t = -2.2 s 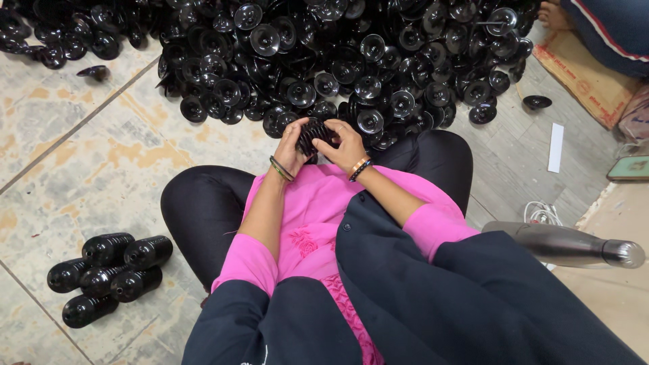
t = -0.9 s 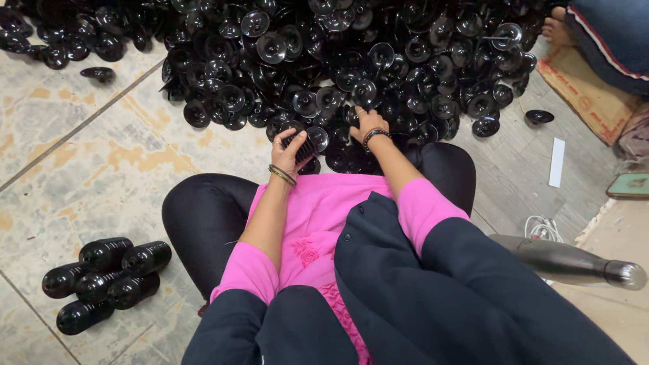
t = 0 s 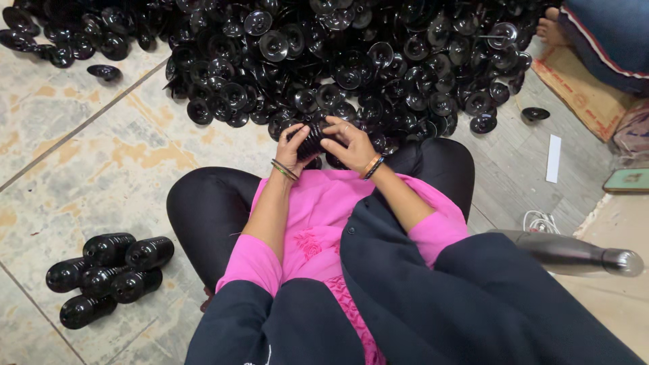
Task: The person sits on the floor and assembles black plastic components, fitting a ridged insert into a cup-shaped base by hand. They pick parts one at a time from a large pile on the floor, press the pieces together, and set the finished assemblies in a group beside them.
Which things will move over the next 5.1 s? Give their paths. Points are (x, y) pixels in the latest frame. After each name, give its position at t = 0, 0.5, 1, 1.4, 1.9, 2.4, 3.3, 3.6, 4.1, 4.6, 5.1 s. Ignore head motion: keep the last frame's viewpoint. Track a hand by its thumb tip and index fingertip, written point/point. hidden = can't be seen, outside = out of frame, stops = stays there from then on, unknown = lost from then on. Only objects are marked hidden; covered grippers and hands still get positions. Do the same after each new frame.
stack of black plastic discs: (312, 139) (316, 142) (320, 167) (146, 246) (151, 298) stops
stack of black plastic discs: hidden hidden hidden hidden hidden hidden (315, 142) (311, 153) (313, 154) (316, 152) (310, 166)
left hand: (304, 129)/(301, 125) (317, 138)/(311, 129) (324, 187)/(314, 146) (184, 243)/(137, 245) (175, 280)/(132, 311) (196, 260)/(179, 264) (301, 134)/(322, 137) (294, 133)/(315, 139) (297, 131)/(317, 138) (296, 129)/(321, 136) (300, 130)/(314, 139)
right hand: (329, 139)/(328, 129) (342, 139)/(337, 134) (328, 151)/(323, 145) (329, 151)/(326, 139) (354, 118)/(351, 107) (355, 127)/(353, 124) (320, 151)/(318, 123) (322, 152)/(312, 141) (321, 153)/(319, 148) (316, 167)/(312, 136) (307, 187)/(312, 151)

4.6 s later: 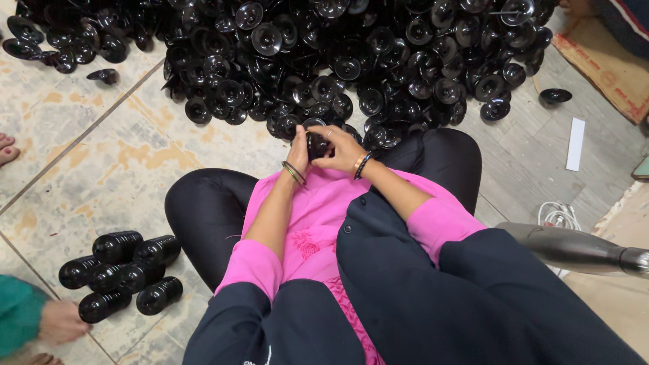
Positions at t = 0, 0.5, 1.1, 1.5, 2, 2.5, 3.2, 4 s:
stack of black plastic discs: (317, 145) (312, 159) (307, 160) (305, 159) (305, 148) (312, 148) (264, 144) (275, 136)
left hand: (295, 122)/(323, 128) (300, 122)/(317, 131) (286, 123)/(311, 133) (287, 125)/(313, 132) (290, 119)/(305, 127) (287, 118)/(312, 126) (270, 120)/(257, 122) (283, 122)/(272, 119)
right hand: (318, 161)/(313, 128) (309, 181)/(314, 144) (324, 147)/(327, 143) (318, 162)/(314, 157) (348, 130)/(344, 117) (319, 153)/(316, 137) (312, 134)/(305, 115) (302, 125)/(295, 115)

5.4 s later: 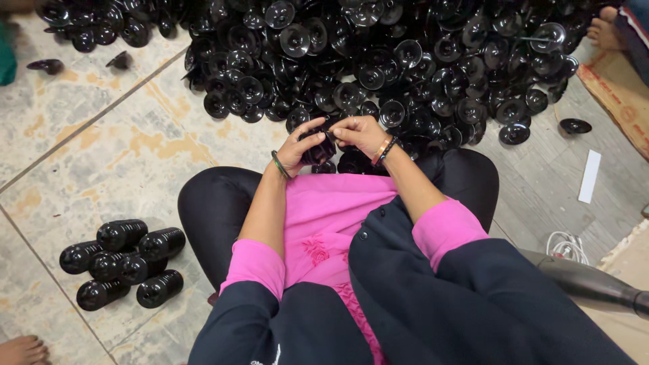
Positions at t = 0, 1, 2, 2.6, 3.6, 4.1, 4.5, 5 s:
stack of black plastic discs: (316, 145) (316, 141) (304, 137) (312, 135) stops
left hand: (321, 136)/(324, 121) (313, 125)/(314, 127) (312, 125)/(304, 126) (315, 124)/(311, 124) (323, 122)/(313, 120) (335, 132)/(321, 121) (320, 125)/(314, 120) (319, 122)/(311, 117)
right hand: (338, 131)/(333, 129) (336, 145)/(335, 140) (365, 83)/(370, 62) (336, 145)/(336, 134) (345, 129)/(345, 124) (347, 128)/(345, 136) (366, 92)/(366, 75) (343, 130)/(344, 123)

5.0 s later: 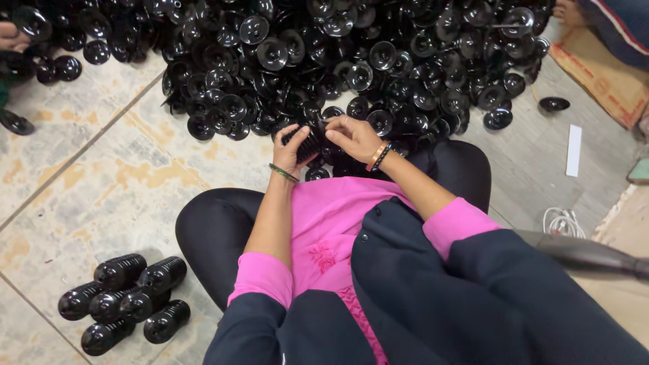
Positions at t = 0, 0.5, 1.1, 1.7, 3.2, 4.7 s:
stack of black plastic discs: (304, 143) (318, 153) (267, 217) (201, 285) (34, 296) (34, 296)
left hand: (306, 129)/(296, 126) (293, 126)/(299, 112) (278, 217)/(252, 186) (220, 267)/(185, 284) (148, 272)/(111, 256) (250, 123)/(267, 127)
right hand: (330, 134)/(330, 127) (332, 134)/(332, 142) (266, 201)/(260, 188) (337, 145)/(336, 133) (356, 135)/(363, 129) (302, 164)/(296, 158)

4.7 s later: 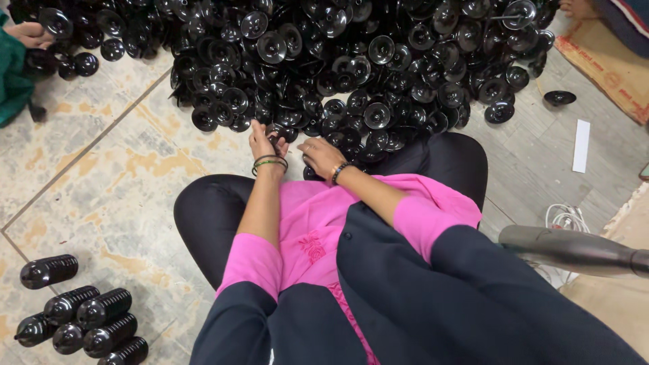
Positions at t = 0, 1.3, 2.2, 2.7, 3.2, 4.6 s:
stack of black plastic discs: (274, 140) (310, 149) (307, 145) (304, 148) (299, 147) (286, 148)
left hand: (252, 115)/(270, 120) (308, 122)/(309, 129) (298, 130)/(308, 122) (297, 132)/(304, 125) (290, 128)/(299, 119) (287, 130)/(285, 131)
right hand: (302, 156)/(297, 150) (331, 137)/(336, 134) (318, 149)/(314, 132) (315, 147)/(311, 143) (315, 145)/(309, 141) (315, 152)/(314, 141)

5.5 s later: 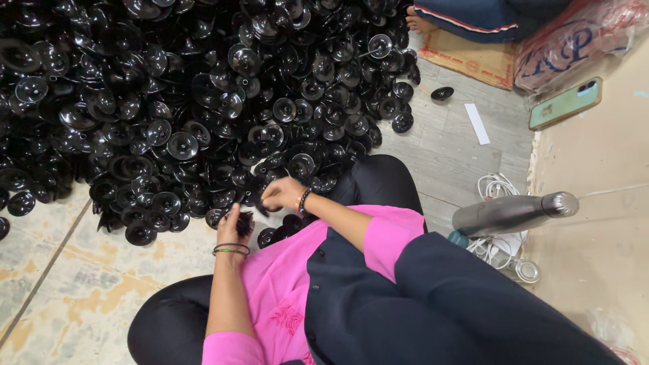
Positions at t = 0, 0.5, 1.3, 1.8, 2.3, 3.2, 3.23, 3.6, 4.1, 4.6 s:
stack of black plastic discs: (243, 223) (250, 218) (248, 217) (254, 213) (241, 218) (260, 208) stops
left hand: (235, 205)/(237, 208) (254, 210)/(247, 205) (235, 199)/(244, 203) (254, 202)/(248, 200) (236, 202)/(232, 208) (245, 197)/(250, 195) (244, 197)/(251, 195) (224, 200)/(246, 196) (233, 199)/(244, 194) (233, 198)/(243, 193)
right hand: (264, 203)/(262, 198) (262, 213)/(259, 212) (269, 190)/(267, 185) (266, 202)/(264, 200) (266, 148)/(266, 139) (274, 197)/(271, 196) (274, 197)/(272, 196) (263, 201)/(261, 196) (264, 202)/(262, 193) (263, 208)/(263, 192)

